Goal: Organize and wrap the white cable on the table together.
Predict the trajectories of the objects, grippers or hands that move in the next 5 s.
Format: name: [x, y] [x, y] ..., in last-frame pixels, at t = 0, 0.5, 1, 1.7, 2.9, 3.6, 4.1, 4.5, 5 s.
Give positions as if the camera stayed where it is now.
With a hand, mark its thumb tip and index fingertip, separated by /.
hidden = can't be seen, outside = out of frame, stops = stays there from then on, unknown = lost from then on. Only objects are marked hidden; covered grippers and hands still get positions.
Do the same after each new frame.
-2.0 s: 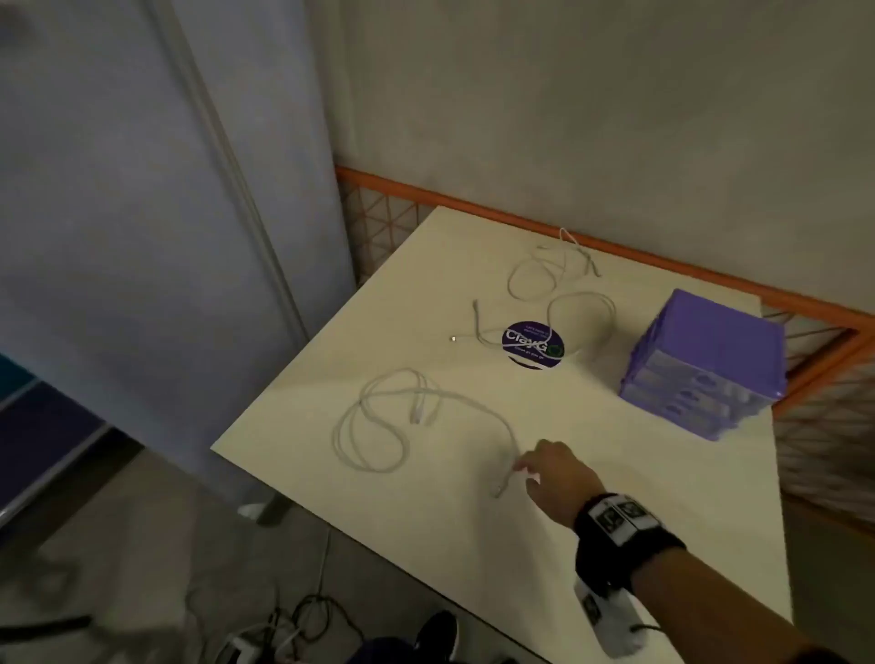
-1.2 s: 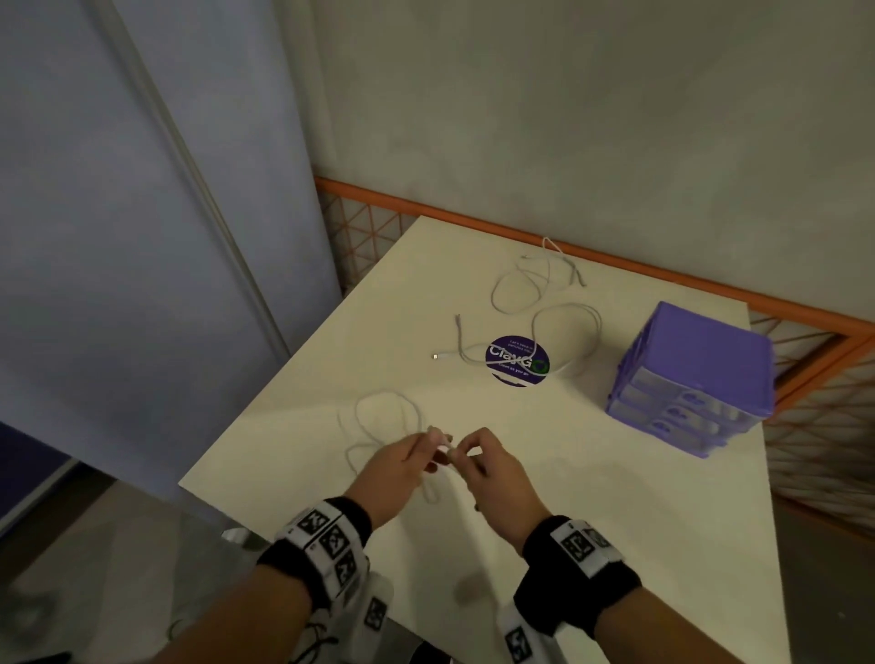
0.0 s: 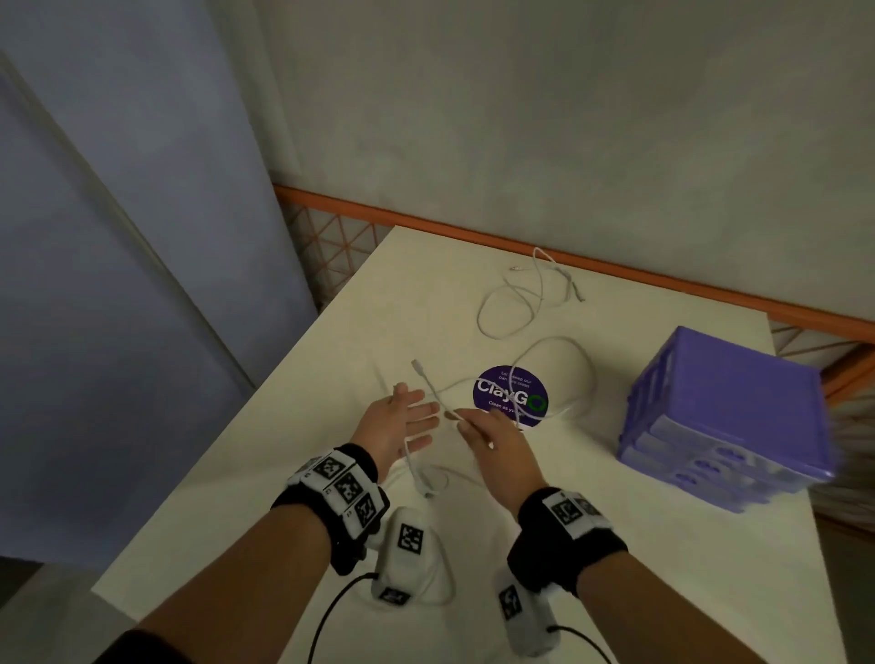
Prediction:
bunch of white cables: [462, 418] [491, 417] [484, 400] [474, 405] [486, 416] [506, 467] [481, 434] [461, 393] [495, 398]
left hand: [405, 380]/[429, 392] [440, 319]/[464, 338] [467, 300]/[473, 306] [474, 310]/[476, 321] [473, 286]/[494, 307] [505, 317]/[539, 317] [422, 272]/[463, 273] [426, 239]/[449, 279] [285, 175]/[309, 210]
right hand: [461, 422]/[451, 415] [508, 403]/[490, 402] [556, 319]/[553, 312] [511, 332]/[518, 332] [505, 399]/[499, 405] [520, 420]/[510, 407] [523, 482]/[525, 488] [453, 440]/[462, 369] [540, 424]/[531, 485]

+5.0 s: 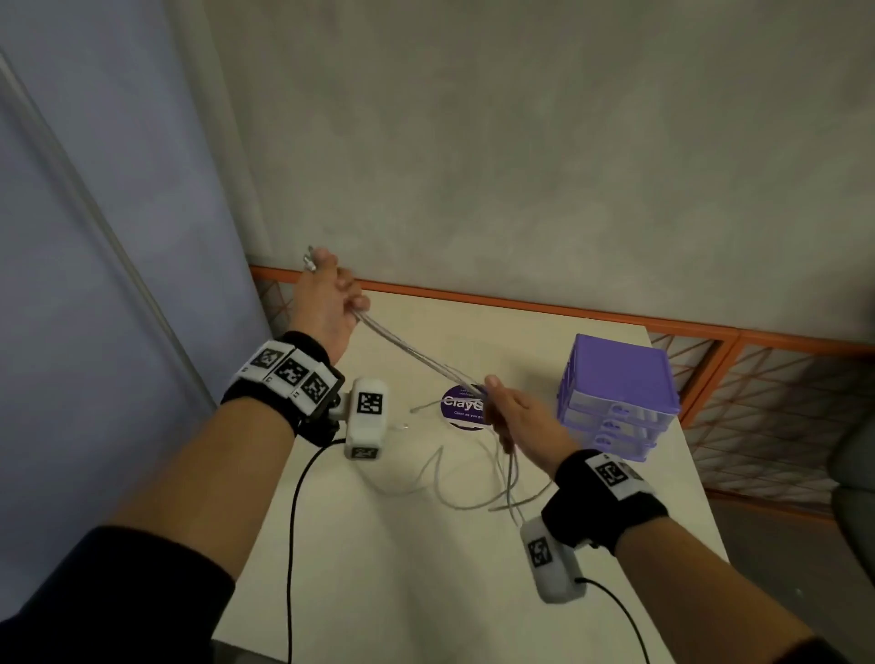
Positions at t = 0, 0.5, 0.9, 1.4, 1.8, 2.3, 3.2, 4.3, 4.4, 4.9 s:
bunch of white cables: [458, 379] [462, 428] [478, 381] [458, 348] [437, 327] [459, 334] [471, 311] [466, 291] [466, 296] [478, 289]
left hand: [322, 247]/[340, 265] [435, 351]/[440, 349] [439, 296]/[438, 326] [390, 268]/[397, 297] [359, 222]/[369, 251] [431, 245]/[432, 276] [490, 354]/[473, 373] [432, 325]/[426, 361] [434, 331]/[426, 368] [422, 302]/[414, 335]
right hand: [485, 375]/[487, 420] [469, 341]/[476, 377] [474, 343]/[469, 356] [480, 344]/[480, 353] [502, 350]/[497, 336] [448, 335]/[452, 323] [529, 212]/[545, 234] [600, 151]/[586, 165] [602, 159]/[587, 172] [636, 227]/[619, 239]

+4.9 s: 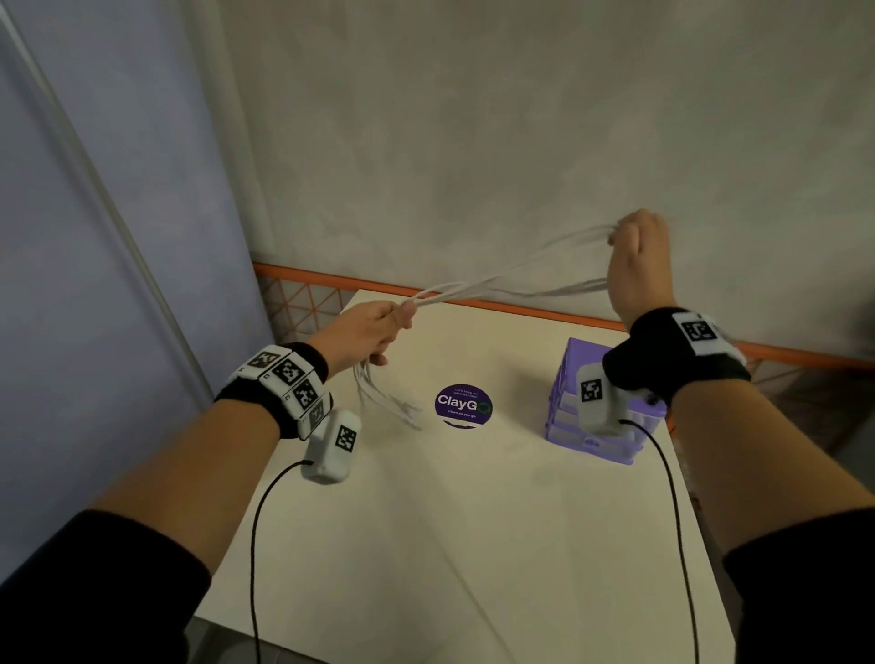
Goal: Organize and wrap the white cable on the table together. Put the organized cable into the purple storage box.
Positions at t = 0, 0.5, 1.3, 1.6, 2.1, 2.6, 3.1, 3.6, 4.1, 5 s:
bunch of white cables: [472, 286] [452, 362] [474, 322] [473, 316] [463, 331] [464, 326] [489, 339] [491, 344] [524, 369] [639, 444]
left hand: [418, 297]/[410, 329] [459, 294]/[446, 329] [508, 346]/[483, 353] [490, 326]/[471, 347] [495, 332]/[461, 364] [495, 323]/[476, 355] [485, 281]/[495, 310] [523, 308]/[496, 322] [538, 343]/[517, 355] [584, 402]/[595, 386]
right hand: [623, 232]/[606, 244] [466, 340]/[462, 320] [519, 280]/[526, 282] [532, 280]/[533, 282] [500, 347]/[480, 284] [502, 309]/[514, 297] [441, 356]/[459, 363] [465, 367]/[475, 374] [509, 389]/[531, 386] [609, 439]/[600, 449]

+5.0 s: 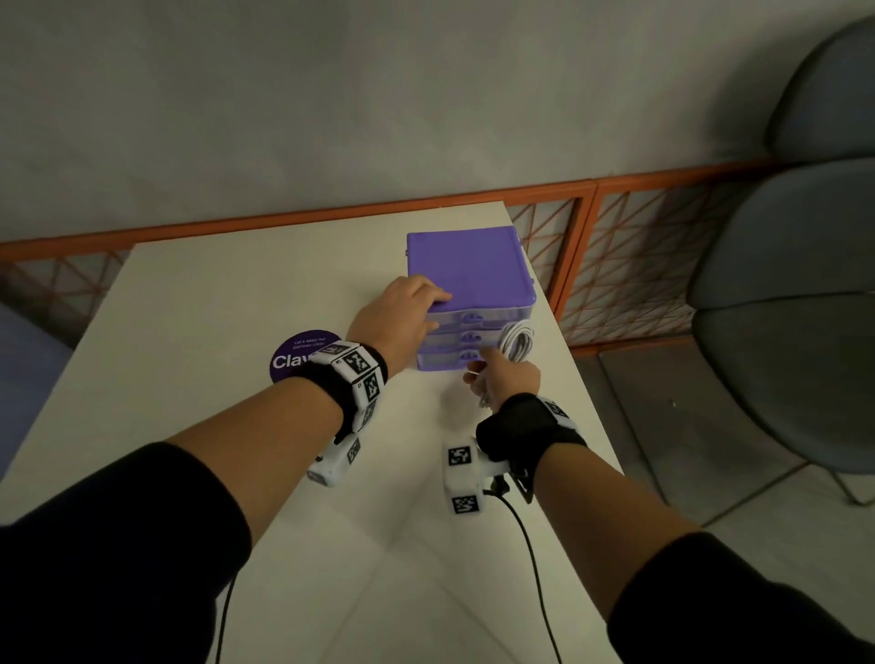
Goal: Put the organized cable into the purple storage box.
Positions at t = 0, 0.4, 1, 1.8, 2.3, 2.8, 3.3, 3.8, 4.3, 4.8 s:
bunch of white cables: [513, 345] [508, 350] [535, 410] [470, 349] [464, 354] [460, 354] [461, 362] [470, 362] [467, 351] [477, 346]
clear plastic drawer with purple handle: [468, 338] [458, 349] [485, 398] [453, 391] [453, 391] [453, 391] [453, 391] [453, 391] [467, 369] [483, 369]
left hand: [435, 316]/[445, 290] [439, 317]/[448, 297] [439, 318]/[447, 298] [439, 317]/[447, 298] [438, 319]/[448, 300] [438, 316]/[447, 296] [437, 316]/[446, 295] [436, 315]/[446, 294] [438, 313]/[447, 293] [456, 385]/[410, 301]
right hand: [480, 350]/[472, 366] [474, 347]/[473, 359] [492, 407]/[497, 436] [443, 372]/[472, 362] [452, 360]/[503, 335] [472, 353]/[488, 344] [451, 342]/[487, 335] [480, 409]/[474, 369] [480, 380]/[467, 353] [510, 375]/[538, 304]

